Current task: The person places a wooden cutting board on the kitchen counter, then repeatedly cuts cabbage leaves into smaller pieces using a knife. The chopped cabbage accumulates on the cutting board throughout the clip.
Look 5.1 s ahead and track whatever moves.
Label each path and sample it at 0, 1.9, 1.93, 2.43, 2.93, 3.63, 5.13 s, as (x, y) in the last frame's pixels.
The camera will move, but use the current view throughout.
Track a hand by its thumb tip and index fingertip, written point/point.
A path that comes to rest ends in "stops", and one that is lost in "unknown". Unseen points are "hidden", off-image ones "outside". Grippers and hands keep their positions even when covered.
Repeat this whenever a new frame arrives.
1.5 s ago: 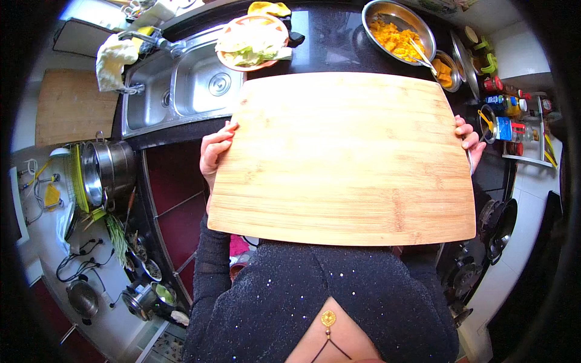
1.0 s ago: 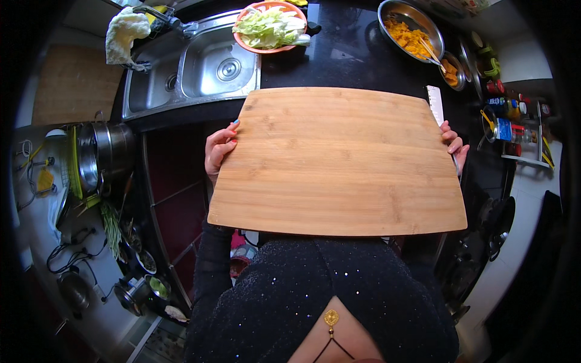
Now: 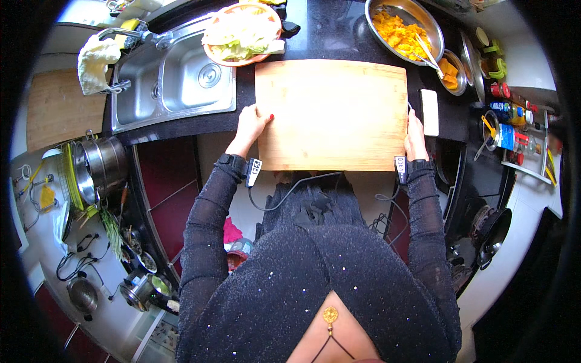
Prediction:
wooden cutting board with metal handle: (331, 114) (405, 264) (404, 265) (355, 156) (332, 111) (328, 96) (303, 94)
left hand: (271, 116)/(262, 111) (313, 164)/(331, 136) (310, 162)/(328, 135) (231, 108)/(255, 132) (267, 117)/(261, 123) (268, 119)/(257, 107) (177, 127)/(181, 115)
right hand: (411, 109)/(399, 109) (475, 291)/(500, 253) (475, 295)/(497, 251) (456, 179)/(453, 167) (405, 100)/(397, 110) (389, 109)/(398, 97) (196, 111)/(201, 102)

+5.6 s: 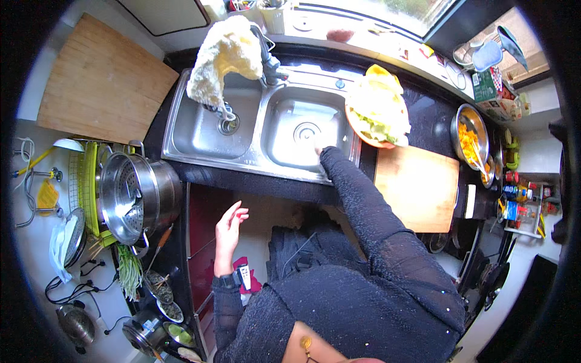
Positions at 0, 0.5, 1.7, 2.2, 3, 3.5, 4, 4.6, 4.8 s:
steel cleaver with black handle: (127, 195) (127, 195) (135, 216) (209, 216) (454, 204) (437, 205) (427, 199) stops
left hand: (238, 214)/(240, 201) (217, 194)/(214, 180) (115, 249)/(127, 220) (239, 176)/(243, 169) (294, 144)/(292, 145) (318, 121)/(311, 101) (373, 135)/(389, 102) (376, 129)/(395, 108) (380, 124)/(394, 108)
right hand: (306, 140)/(310, 139) (310, 126)/(310, 126) (148, 189)/(147, 181) (238, 199)/(236, 184) (437, 236)/(438, 237) (419, 228)/(418, 228) (408, 221)/(406, 222) stops

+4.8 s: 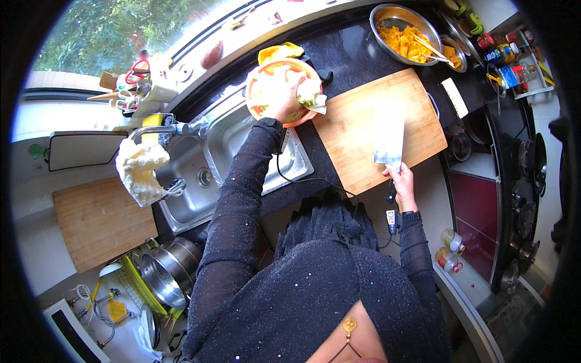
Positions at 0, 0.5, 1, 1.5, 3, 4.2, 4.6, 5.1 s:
steel cleaver with black handle: (389, 135) (395, 137) (413, 140) (425, 124) (416, 113) (422, 111) stops
bunch of pale cabbage leaves: (298, 94) (281, 79) (309, 72) (370, 118) (361, 122) stops
left hand: (302, 97)/(302, 75) (287, 72)/(283, 63) (318, 74)/(316, 59) (377, 116)/(371, 93) (280, 109)/(266, 80) (278, 88)/(271, 68) (277, 84)/(266, 60) (301, 91)/(285, 77)
right hand: (388, 165)/(387, 165) (392, 164)/(391, 164) (409, 171)/(408, 169) (435, 153)/(436, 156) (433, 144)/(431, 143) (433, 141)/(432, 140) (434, 136)/(432, 136) (437, 138)/(436, 137)

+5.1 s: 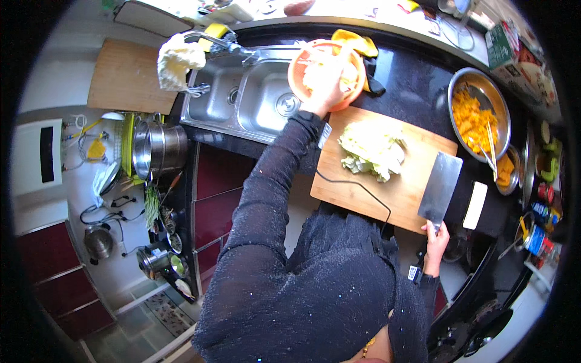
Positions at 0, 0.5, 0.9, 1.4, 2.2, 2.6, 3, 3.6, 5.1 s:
steel cleaver with black handle: (440, 188) (437, 177) (438, 182) (434, 180) (419, 193) (419, 190) (417, 188) (404, 184) (434, 193)
left hand: (349, 86)/(343, 65) (317, 78)/(314, 67) (293, 108)/(293, 100) (282, 86)/(284, 81) (375, 168)/(391, 139) (376, 169)/(392, 141) (386, 151)/(388, 139) (367, 178)/(375, 169) (409, 178)/(415, 168)
right hand: (428, 221)/(429, 219) (428, 212)/(428, 209) (426, 217)/(427, 214) (419, 216)/(420, 215) (421, 223)/(425, 230) (423, 219)/(425, 217) (424, 219)/(425, 217) (413, 212)/(414, 208) (433, 225)/(435, 220)

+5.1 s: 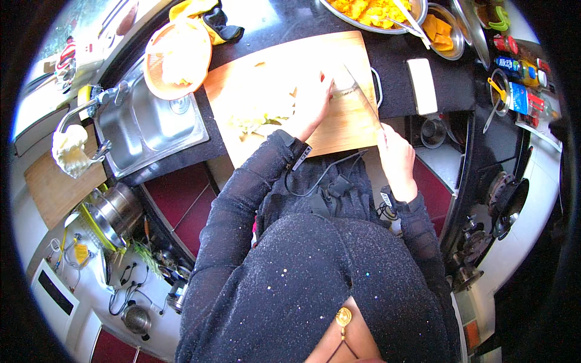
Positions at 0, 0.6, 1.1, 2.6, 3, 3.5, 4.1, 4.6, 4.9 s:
steel cleaver with black handle: (362, 96) (354, 106) (347, 93) (347, 103) (342, 103) (340, 102) (336, 93) (327, 90) (342, 77)
left hand: (329, 95)/(328, 81) (324, 100)/(324, 87) (325, 108)/(332, 96) (324, 108)/(326, 92) (322, 107)/(324, 90) (317, 98)/(317, 85) (318, 101)/(317, 87) (322, 99)/(319, 85) (316, 99)/(319, 85)
right hand: (381, 132)/(381, 124) (383, 135)/(381, 124) (371, 121)/(371, 113) (366, 130)/(366, 127) (363, 134)/(363, 131) (358, 129)/(358, 124) (353, 118)/(350, 112) (341, 107)/(341, 99) (357, 112)/(358, 109)

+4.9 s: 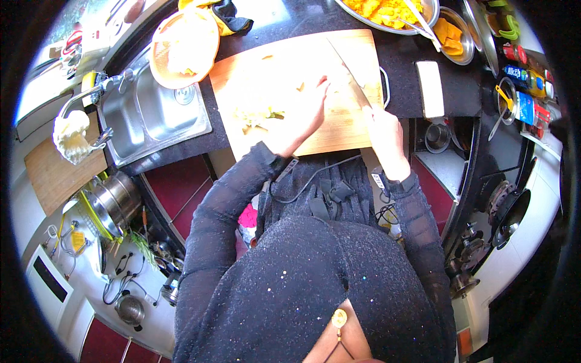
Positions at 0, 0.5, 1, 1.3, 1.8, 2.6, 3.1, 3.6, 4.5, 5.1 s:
steel cleaver with black handle: (350, 74) (363, 88) (357, 87) (373, 93) (354, 114) (357, 115) (354, 82) (356, 87) (356, 95) (357, 101)
left hand: (323, 96)/(326, 82) (281, 106)/(272, 89) (293, 105)/(290, 91) (326, 104)/(328, 89) (328, 115)/(335, 105) (328, 114)/(334, 101) (327, 121)/(326, 115) (287, 151)/(284, 147) (278, 125)/(282, 116) (278, 91)/(278, 81)
right hand: (363, 111)/(365, 108) (370, 114)/(372, 117) (374, 121)/(372, 121) (383, 126)/(382, 125) (394, 138)/(389, 132) (380, 137)/(381, 138) (376, 111)/(378, 106) (376, 116)/(377, 113) (375, 126)/(377, 126) (374, 133)/(376, 133)

